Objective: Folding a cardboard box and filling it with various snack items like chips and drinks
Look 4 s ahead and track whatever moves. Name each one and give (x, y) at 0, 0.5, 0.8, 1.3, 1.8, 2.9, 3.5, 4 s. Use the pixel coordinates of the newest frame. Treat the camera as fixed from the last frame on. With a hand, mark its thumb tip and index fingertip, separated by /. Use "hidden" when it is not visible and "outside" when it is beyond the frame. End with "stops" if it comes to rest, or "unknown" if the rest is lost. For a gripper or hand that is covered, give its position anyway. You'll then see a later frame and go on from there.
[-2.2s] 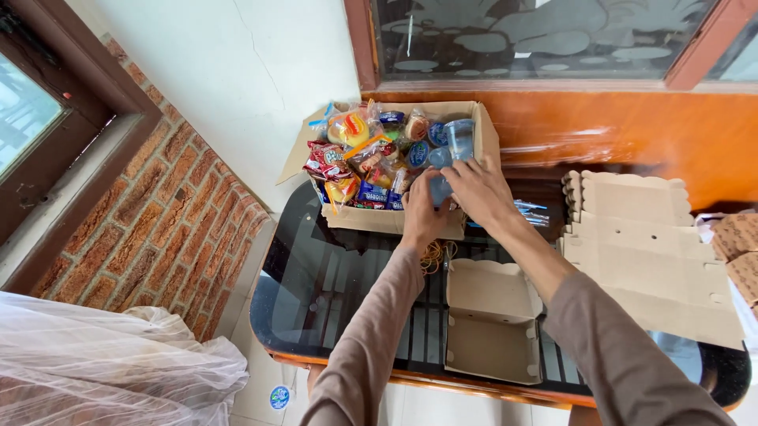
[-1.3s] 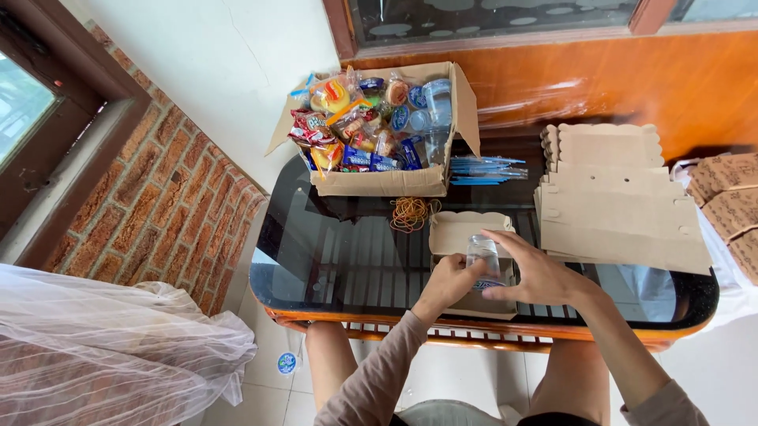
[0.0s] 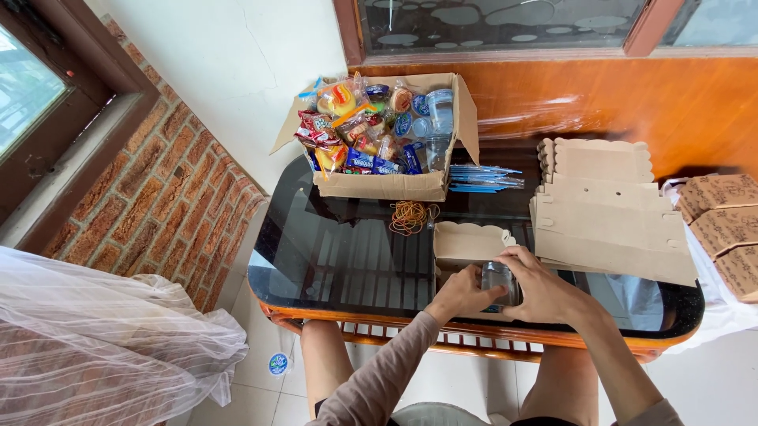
round brown pastry in clear wrapper: (387, 147) (387, 147) (387, 147) (387, 147) (387, 147) (422, 174) (474, 283) (467, 285)
left hand: (505, 290)/(485, 279) (499, 286)/(481, 279) (502, 291)/(482, 280) (458, 247)/(459, 246) (376, 169)/(370, 158) (420, 179)/(411, 149) (467, 279)/(467, 261) (450, 280)/(456, 269)
right hand: (505, 317)/(497, 267) (501, 312)/(496, 266) (506, 305)/(495, 264) (476, 239)/(469, 227) (398, 161)/(394, 150) (427, 171)/(440, 138) (490, 277)/(484, 252) (471, 300)/(469, 267)

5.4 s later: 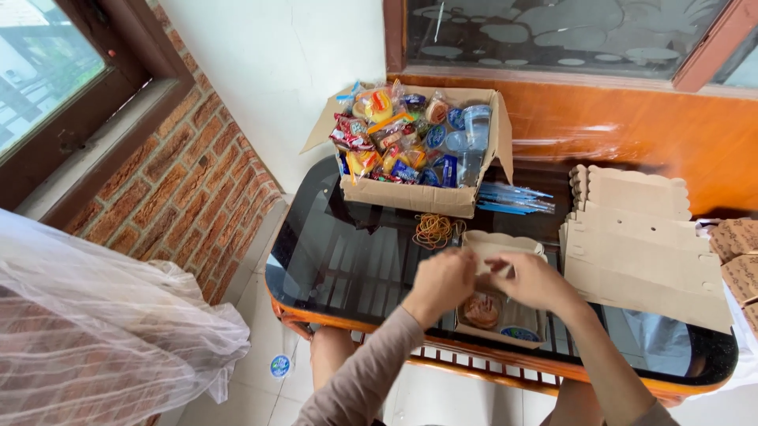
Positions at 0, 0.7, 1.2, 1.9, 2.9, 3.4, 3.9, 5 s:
small brown cardboard snack box with printed lid: (502, 290) (502, 290) (502, 290) (502, 290) (502, 290) (502, 290) (504, 287) (511, 315)
blue Goriorio cookie packet: (405, 173) (405, 173) (450, 177) (498, 293) (491, 289) (485, 294) stops
left hand: (476, 265)/(471, 265) (440, 188)/(437, 192) (431, 169)/(434, 169) (498, 306)/(489, 300) (472, 285)/(464, 285) (476, 279)/(455, 263) (469, 267)/(465, 256) (469, 314)/(478, 297)
right hand: (494, 280)/(484, 265) (451, 177)/(439, 184) (454, 186)/(452, 173) (494, 282)/(484, 282) (511, 292)/(514, 283) (526, 281)/(537, 281) (539, 281)/(550, 273) (561, 326)/(543, 295)

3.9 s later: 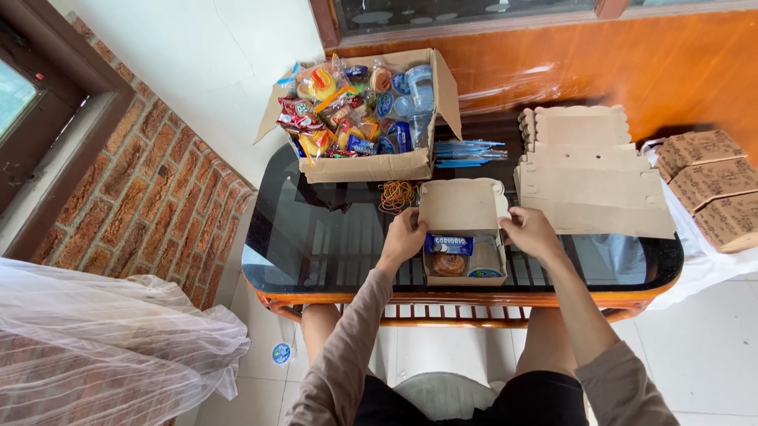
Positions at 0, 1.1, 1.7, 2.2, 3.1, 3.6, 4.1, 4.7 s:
small brown cardboard snack box with printed lid: (463, 234) (468, 255) (463, 257) (463, 258) (461, 258) (462, 258) (466, 244) (460, 237)
left hand: (428, 221)/(424, 212) (428, 262)/(433, 245) (435, 287)/(433, 264) (433, 284)/(433, 266) (435, 287)/(432, 274) (448, 285)/(433, 276) (438, 230)/(419, 207) (421, 210)/(415, 207)
right hand: (491, 221)/(503, 213) (513, 257)/(494, 232) (505, 289)/(496, 249) (506, 289)/(498, 256) (497, 288)/(496, 265) (491, 294)/(496, 268) (497, 231)/(503, 203) (484, 213)/(492, 193)

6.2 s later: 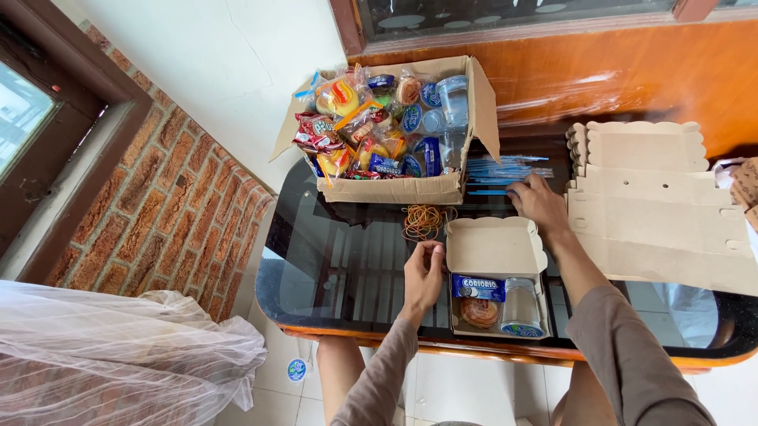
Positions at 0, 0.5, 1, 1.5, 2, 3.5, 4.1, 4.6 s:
small brown cardboard snack box with printed lid: (496, 279) (496, 279) (496, 279) (496, 279) (496, 279) (501, 274) (500, 295) (498, 305)
left hand: (435, 247)/(442, 246) (472, 205)/(482, 196) (477, 206)/(478, 201) (469, 215)/(478, 212) (464, 224)/(473, 214) (471, 266)/(456, 241) (448, 282)/(459, 261) (463, 337)/(469, 301)
right hand: (509, 196)/(509, 193) (502, 201)/(503, 198) (504, 201)/(506, 199) (510, 204)/(507, 200) (527, 196)/(524, 191) (536, 273)/(551, 255) (542, 299)/(538, 269) (531, 348)/(529, 308)

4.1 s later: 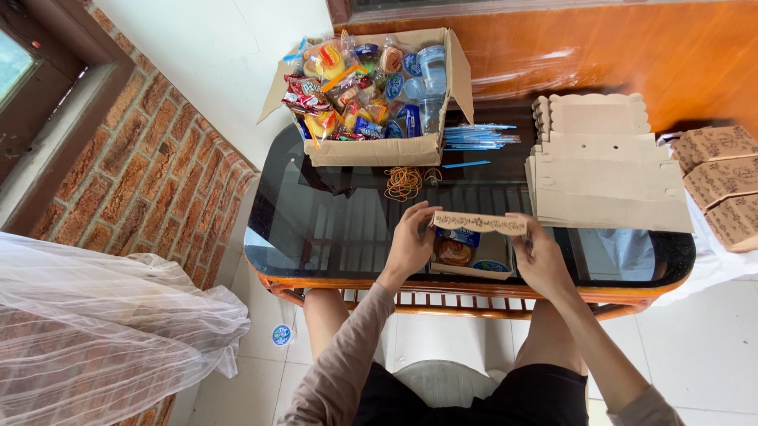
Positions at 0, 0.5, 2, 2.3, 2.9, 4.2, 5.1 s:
small brown cardboard snack box with printed lid: (475, 241) (474, 249) (469, 248) (469, 250) (467, 251) (467, 233) (450, 240)
left hand: (429, 228)/(439, 209) (442, 273)/(448, 240) (438, 271)/(435, 246) (439, 267)/(433, 246) (445, 251)/(442, 240) (442, 219)/(433, 195) (436, 183)/(440, 173)
right hand: (511, 238)/(508, 213) (502, 280)/(501, 246) (496, 278)/(480, 261) (498, 277)/(480, 262) (494, 255)/(491, 233) (495, 226)/(505, 198) (455, 180)/(452, 171)

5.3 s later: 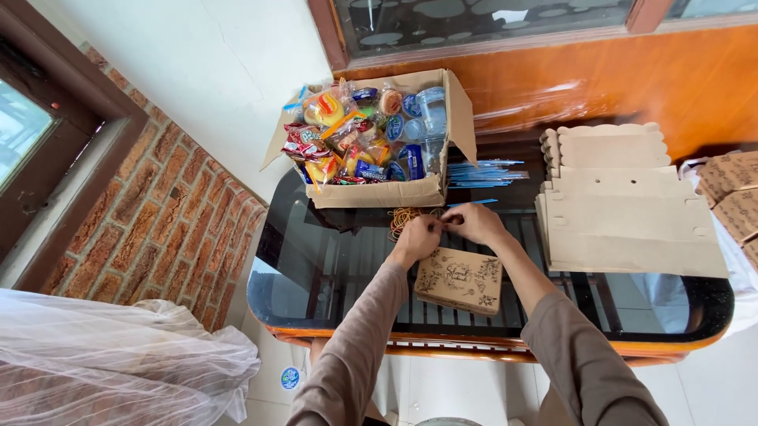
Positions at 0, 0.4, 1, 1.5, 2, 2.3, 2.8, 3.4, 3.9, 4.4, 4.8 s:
small brown cardboard snack box with printed lid: (458, 280) (458, 280) (458, 280) (458, 280) (458, 280) (458, 280) (458, 280) (465, 290) (463, 294) (459, 299) (462, 303)
tan rubber band: (441, 220) (444, 221) (447, 228) (464, 227) (495, 240) (514, 257) (536, 268) (514, 298) (503, 292) (476, 295) (465, 296)
left hand: (438, 226)/(443, 222) (437, 226)/(440, 222) (435, 217)/(429, 223) (429, 225)/(429, 232) (450, 195)/(434, 215) (489, 240)/(466, 247) (499, 249)/(500, 250) (499, 263)/(504, 266) (485, 259)/(502, 263) (465, 262)/(499, 258) (453, 256)/(488, 254)
right hand: (441, 226)/(441, 222) (449, 222)/(449, 223) (457, 231)/(453, 236) (535, 222)/(534, 235) (552, 238)/(560, 267) (536, 258)/(538, 288) (515, 317)/(529, 320) (483, 328)/(487, 346) (486, 320)/(506, 320) (463, 321)/(508, 306) (454, 326)/(507, 300)

